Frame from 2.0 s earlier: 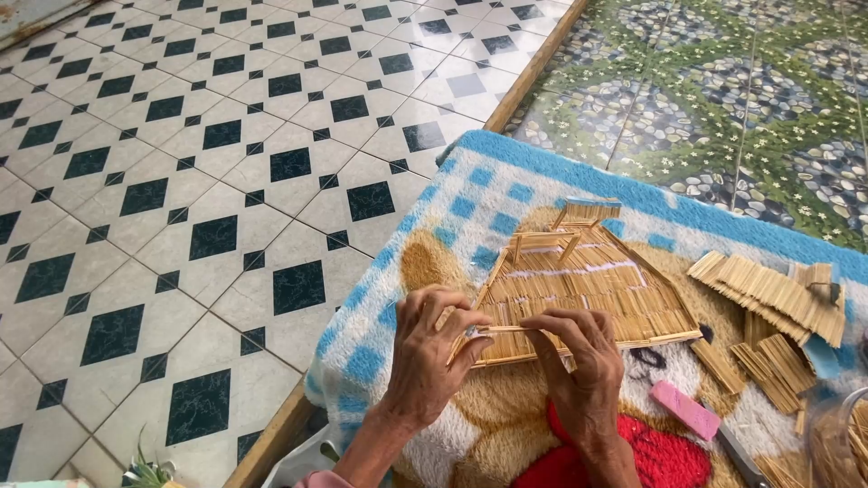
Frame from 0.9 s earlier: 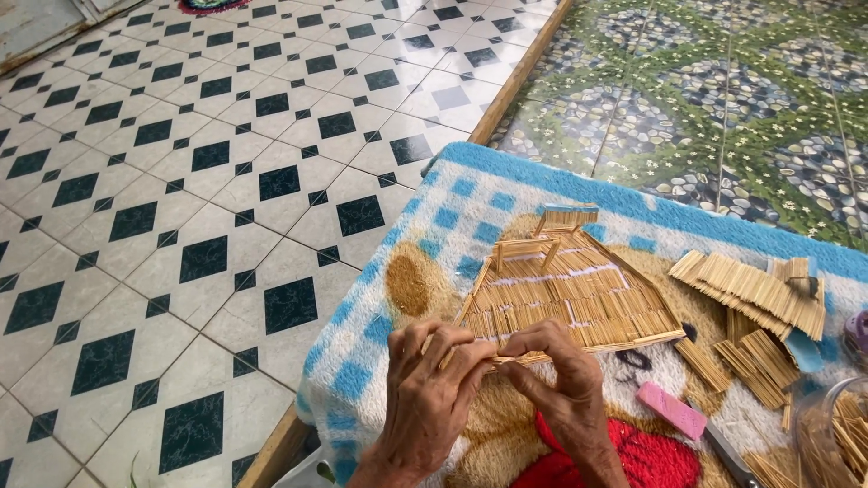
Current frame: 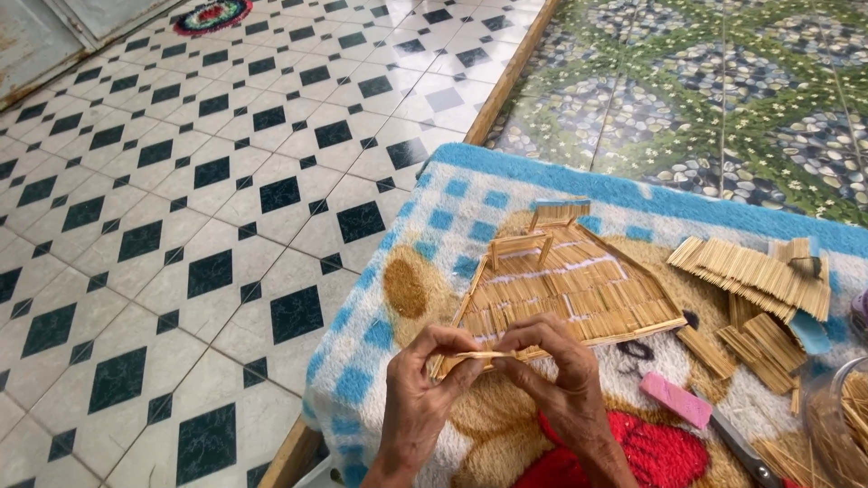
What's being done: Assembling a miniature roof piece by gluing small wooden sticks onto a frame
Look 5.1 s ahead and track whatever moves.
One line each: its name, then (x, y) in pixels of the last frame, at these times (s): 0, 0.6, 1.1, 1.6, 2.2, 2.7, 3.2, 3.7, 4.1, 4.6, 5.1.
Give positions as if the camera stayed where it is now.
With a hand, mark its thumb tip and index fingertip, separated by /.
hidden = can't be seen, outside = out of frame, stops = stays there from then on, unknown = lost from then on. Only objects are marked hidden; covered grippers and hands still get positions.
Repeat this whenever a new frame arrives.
thin wooden stick strip: (480, 354) (456, 359) (455, 362) stops
left hand: (485, 357)/(478, 353) (422, 378)/(426, 360) (429, 371)/(429, 360) (429, 370)/(428, 362) (433, 382)/(421, 364) (424, 373)/(428, 350) (426, 372)/(431, 353) (424, 370)/(429, 352) (438, 374)/(435, 362) (434, 371)/(432, 364) (431, 384)/(425, 346)
right hand: (494, 361)/(500, 353) (475, 359)/(470, 349) (471, 367)/(466, 354) (469, 365)/(466, 355) (468, 364)/(464, 357) (468, 362)/(467, 356) (468, 364)/(465, 357) (469, 365)/(465, 358) (467, 368)/(465, 358) (466, 369)/(466, 358) (468, 370)/(461, 351)

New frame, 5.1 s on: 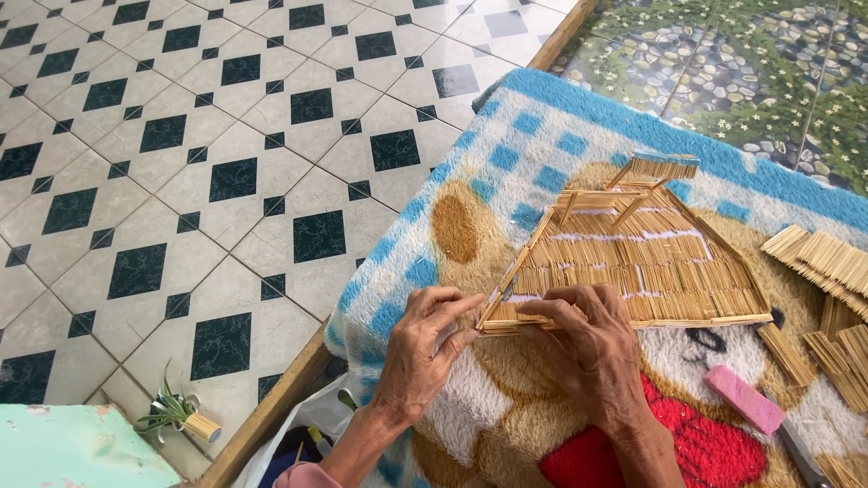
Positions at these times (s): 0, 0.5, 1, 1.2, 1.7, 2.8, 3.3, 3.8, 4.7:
left hand: (479, 336)/(480, 295) (481, 330)/(482, 305) (482, 327)/(482, 311) stops
right hand: (526, 329)/(522, 308) (514, 332)/(513, 317) (514, 331)/(513, 317) (513, 331)/(513, 318) (515, 330)/(512, 319) (516, 330)/(510, 321) (509, 336)/(506, 320) stops

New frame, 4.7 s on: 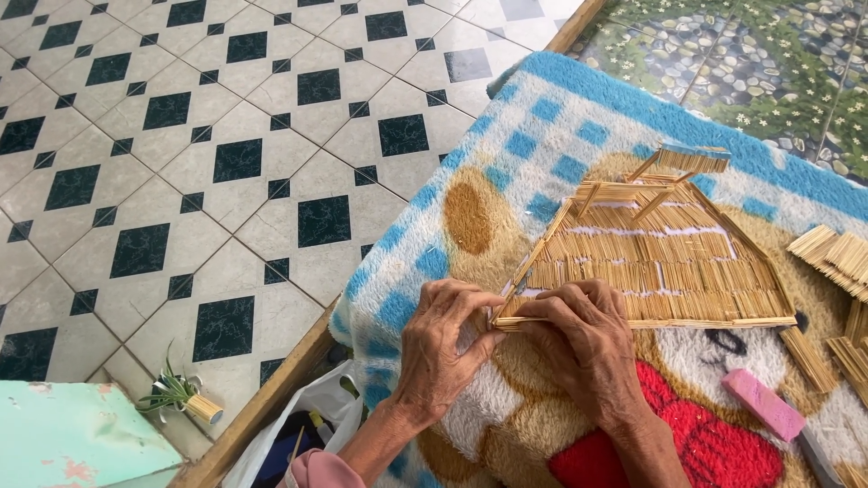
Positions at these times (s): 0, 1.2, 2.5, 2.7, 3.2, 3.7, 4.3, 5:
right hand: (520, 332)/(519, 315) (529, 327)/(531, 315) (531, 328)/(532, 316) (531, 326)/(533, 316) (528, 328)/(533, 317) (528, 328)/(532, 318) (532, 328)/(530, 317) (536, 324)/(536, 317)

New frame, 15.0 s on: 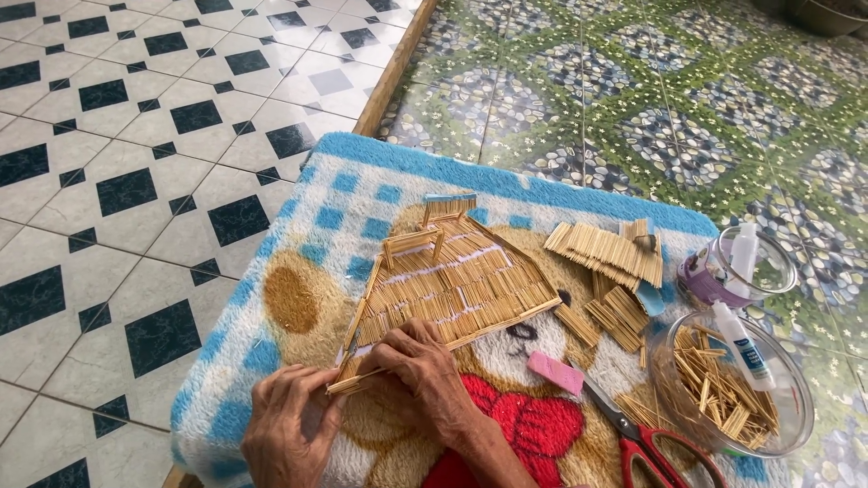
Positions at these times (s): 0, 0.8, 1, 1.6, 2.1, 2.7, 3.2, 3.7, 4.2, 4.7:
right hand: (358, 376)/(364, 373) (355, 377)/(363, 373) (357, 377)/(364, 375) (355, 378)/(363, 373) (355, 379)/(363, 374) (353, 385)/(359, 372) (353, 382)/(357, 368) (356, 380)/(359, 367) (354, 389)/(353, 356) (402, 341)/(386, 338)

